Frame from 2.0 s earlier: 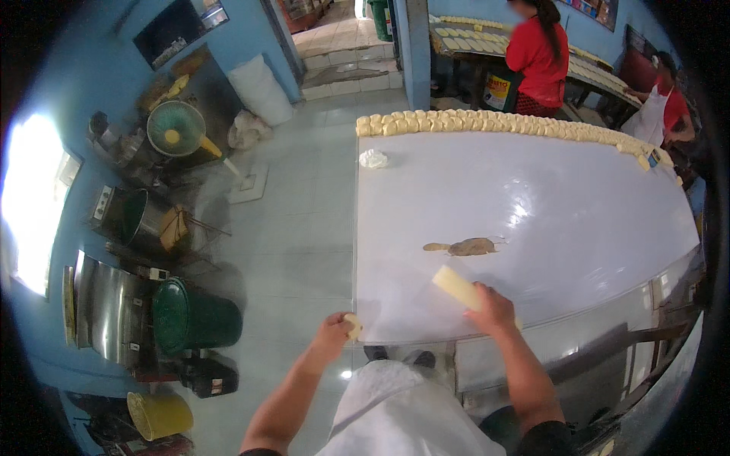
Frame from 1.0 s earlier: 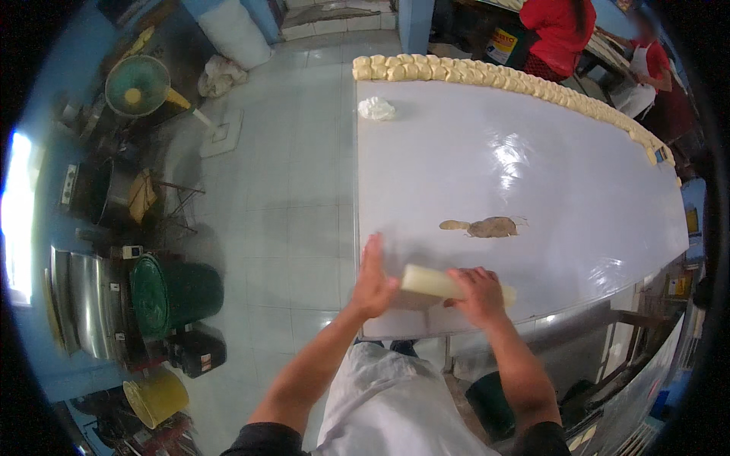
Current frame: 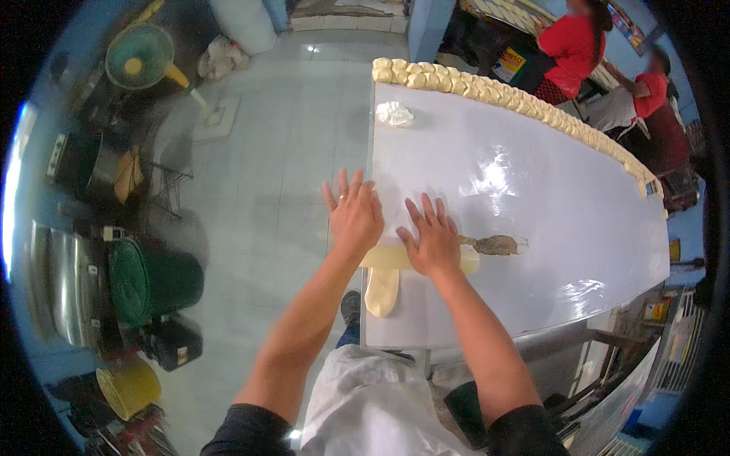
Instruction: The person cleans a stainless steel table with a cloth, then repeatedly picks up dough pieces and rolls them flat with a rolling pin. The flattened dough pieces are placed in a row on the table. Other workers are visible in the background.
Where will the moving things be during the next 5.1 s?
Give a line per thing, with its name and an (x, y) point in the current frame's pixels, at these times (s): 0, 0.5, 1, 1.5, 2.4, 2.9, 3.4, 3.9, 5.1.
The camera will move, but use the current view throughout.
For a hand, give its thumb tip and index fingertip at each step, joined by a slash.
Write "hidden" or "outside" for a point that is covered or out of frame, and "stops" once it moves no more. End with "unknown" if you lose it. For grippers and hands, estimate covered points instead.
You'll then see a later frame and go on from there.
cream plastic rolling pin: (413, 259) (407, 335) (412, 276) (485, 296) (487, 304) (460, 306) (450, 278) (444, 294) (497, 317)
pale dough piece: (382, 285) (380, 302) (381, 306) (387, 308) stops
pale dough piece: (382, 75) (382, 75) (382, 75) (379, 81) (405, 298) (409, 298) (418, 295) (420, 287) (423, 292)
left hand: (373, 201)/(369, 187) (372, 344)/(365, 320) (370, 235)/(363, 217) (377, 92)/(374, 81) (408, 291)/(390, 288) (415, 298)/(411, 275) (400, 268)/(397, 250) (410, 257)/(403, 239) (393, 88)/(395, 78)
right hand: (400, 235)/(409, 208) (389, 346)/(397, 321) (399, 295)/(406, 257) (470, 310)/(492, 294) (474, 312)/(494, 296) (451, 318)/(457, 289) (424, 275)/(431, 241) (420, 299)/(430, 276) (481, 324)/(503, 311)

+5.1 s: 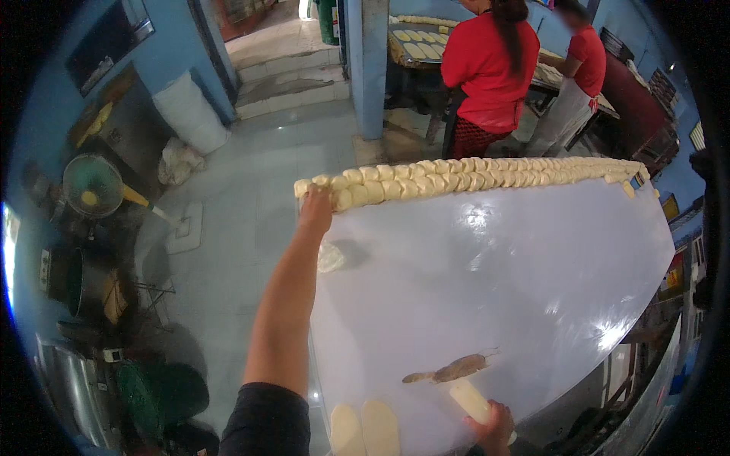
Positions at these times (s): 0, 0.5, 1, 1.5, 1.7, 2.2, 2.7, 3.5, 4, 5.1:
cream plastic rolling pin: (481, 412) (492, 402) (496, 402) (446, 418) (447, 398) (437, 387) (446, 444) (506, 396) (503, 389) (473, 393)
pale dough piece: (326, 201) (341, 297) (410, 422) (412, 422) (417, 425) (411, 414) (415, 422) (419, 432) stops
pale dough piece: (343, 199) (343, 199) (343, 199) (343, 199) (343, 199) (343, 199) (343, 199) (339, 199) (417, 375) (447, 414)
left hand: (327, 203)/(326, 189) (333, 295)/(332, 295) (409, 416)/(390, 406) (391, 426)/(389, 409) (387, 392)/(384, 378) (385, 356)/(376, 338) outside/(392, 449) (342, 207)/(338, 192) (404, 370)/(402, 362) (420, 389)/(418, 375)
right hand: (465, 422)/(487, 405) (473, 412)/(494, 391) (482, 410)/(497, 390) (435, 431)/(430, 411) (419, 403)/(424, 369) (414, 385)/(420, 357) (440, 448)/(443, 431) (489, 408)/(511, 391) (487, 398)/(505, 378) (456, 403)/(460, 372)

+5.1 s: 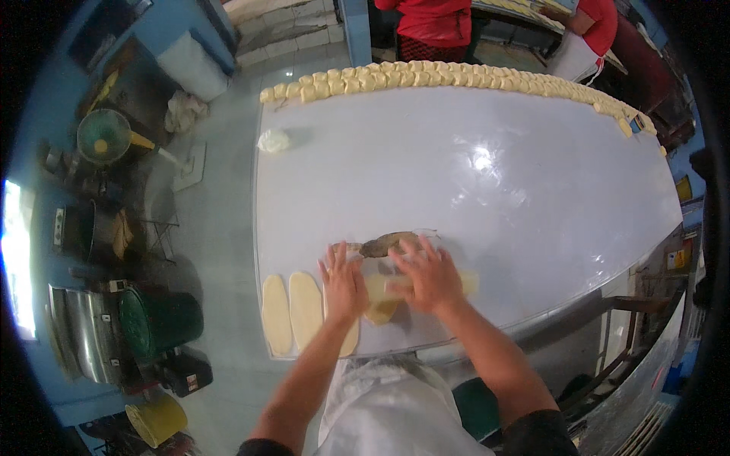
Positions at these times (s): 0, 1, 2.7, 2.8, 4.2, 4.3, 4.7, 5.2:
cream plastic rolling pin: (414, 286) (418, 341) (496, 304) (498, 304) (446, 280) (449, 311) (450, 330) (476, 255)
pale dough piece: (308, 95) (308, 95) (417, 308) (421, 308) (419, 293) (424, 286) (419, 301) (428, 304)
left hand: (356, 271)/(357, 258) (373, 360)/(369, 336) (411, 310)/(397, 302) (412, 308)/(396, 297) (399, 240)/(391, 225) (411, 281)/(403, 264) (414, 349)/(407, 325) (427, 265)/(419, 238)
right hand: (391, 291)/(397, 255) (409, 349)/(407, 329) (479, 311)/(496, 290) (480, 311)/(498, 290) (423, 284)/(429, 259) (429, 313)/(435, 290) (440, 340)/(442, 316) (456, 273)/(469, 241)

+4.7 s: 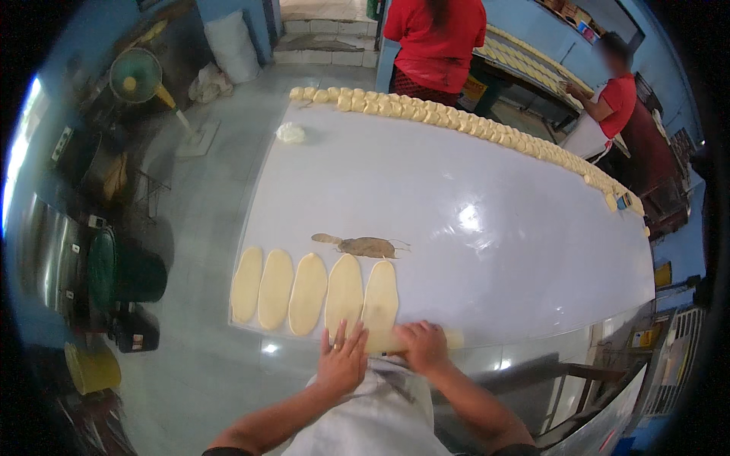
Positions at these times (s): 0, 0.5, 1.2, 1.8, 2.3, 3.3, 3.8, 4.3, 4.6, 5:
cream plastic rolling pin: (403, 341) (440, 278) (499, 304) (498, 313) (496, 304) (441, 283) (436, 294) (432, 343) (436, 295) (498, 303)
pale dough piece: hidden hidden hidden (437, 110) (425, 304) (430, 288) (426, 289) (420, 301) (423, 302) (430, 285)
left hand: (365, 350)/(363, 326) (394, 274)/(392, 248) (420, 196)/(414, 176) (424, 128)/(424, 122) (409, 299)/(395, 295) (394, 263)/(392, 252) (404, 252)/(397, 239) (398, 356)/(392, 333) (404, 253)/(397, 239) (431, 136)/(428, 121)
right hand: (391, 349)/(398, 327) (419, 290)/(437, 265) (479, 307)/(497, 296) (478, 314)/(498, 303) (479, 303)/(497, 291) (418, 280)/(426, 250) (415, 297)/(423, 275) (420, 352)/(425, 327) (423, 311)/(430, 283) (480, 310)/(498, 296)

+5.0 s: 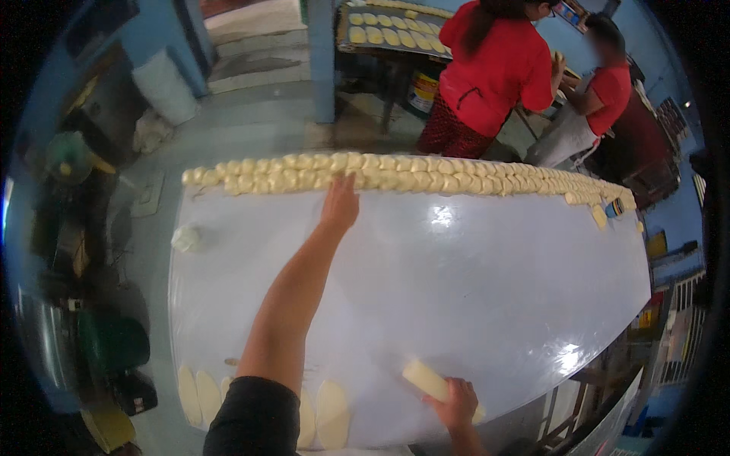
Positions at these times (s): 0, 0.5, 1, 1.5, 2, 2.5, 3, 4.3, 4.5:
cream plastic rolling pin: (444, 390) (448, 391) (447, 401) (399, 408) (399, 385) (390, 427) (389, 393) (462, 394) (461, 395)
pale dough piece: (341, 181) (352, 288) (366, 416) (368, 413) stops
left hand: (356, 196)/(350, 176) (352, 287)/(339, 280) (375, 397)/(354, 375) (352, 409)/(353, 396) (347, 373)/(343, 356) (356, 421)/(349, 403) (344, 381)/(336, 362) (391, 401)/(375, 392) (401, 398)/(385, 376)
right hand: (421, 399)/(445, 381) (425, 395)/(449, 381) (429, 407)/(447, 392) (381, 422)/(381, 397) (372, 381)/(380, 349) (372, 434)/(380, 414) (378, 405)/(385, 380) (445, 401)/(463, 385) (445, 404)/(463, 385)

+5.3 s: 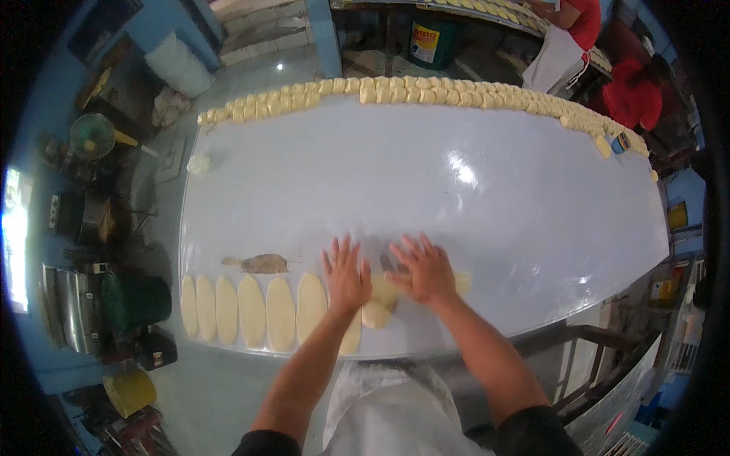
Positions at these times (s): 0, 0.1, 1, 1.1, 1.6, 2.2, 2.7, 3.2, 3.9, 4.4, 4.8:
cream plastic rolling pin: (411, 284) (415, 295) (407, 338) (404, 318) (467, 281) (481, 294) (486, 306) (443, 305) (439, 281) (437, 339) (438, 264)
pale dough piece: (367, 97) (367, 97) (367, 97) (367, 97) (367, 97) (394, 239) (403, 276) (410, 311) (410, 300) (407, 304) (408, 311)
left hand: (362, 267)/(361, 254) (368, 285)/(366, 272) (369, 355)/(362, 332) (366, 328)/(360, 306) (372, 124)/(367, 110) (384, 232)/(385, 233) (430, 302)/(421, 274) (394, 300)/(396, 289) (398, 239)/(391, 225) (397, 355)/(390, 333) (392, 193)/(384, 179)
right hand: (387, 283)/(395, 249) (390, 297)/(398, 264) (398, 352)/(400, 325) (395, 333)/(401, 303) (446, 293)/(465, 273) (464, 299)/(482, 282) (466, 315)/(481, 291) (420, 312)/(425, 280) (418, 279)/(426, 256) (426, 353)/(431, 328) (430, 286)/(437, 255)

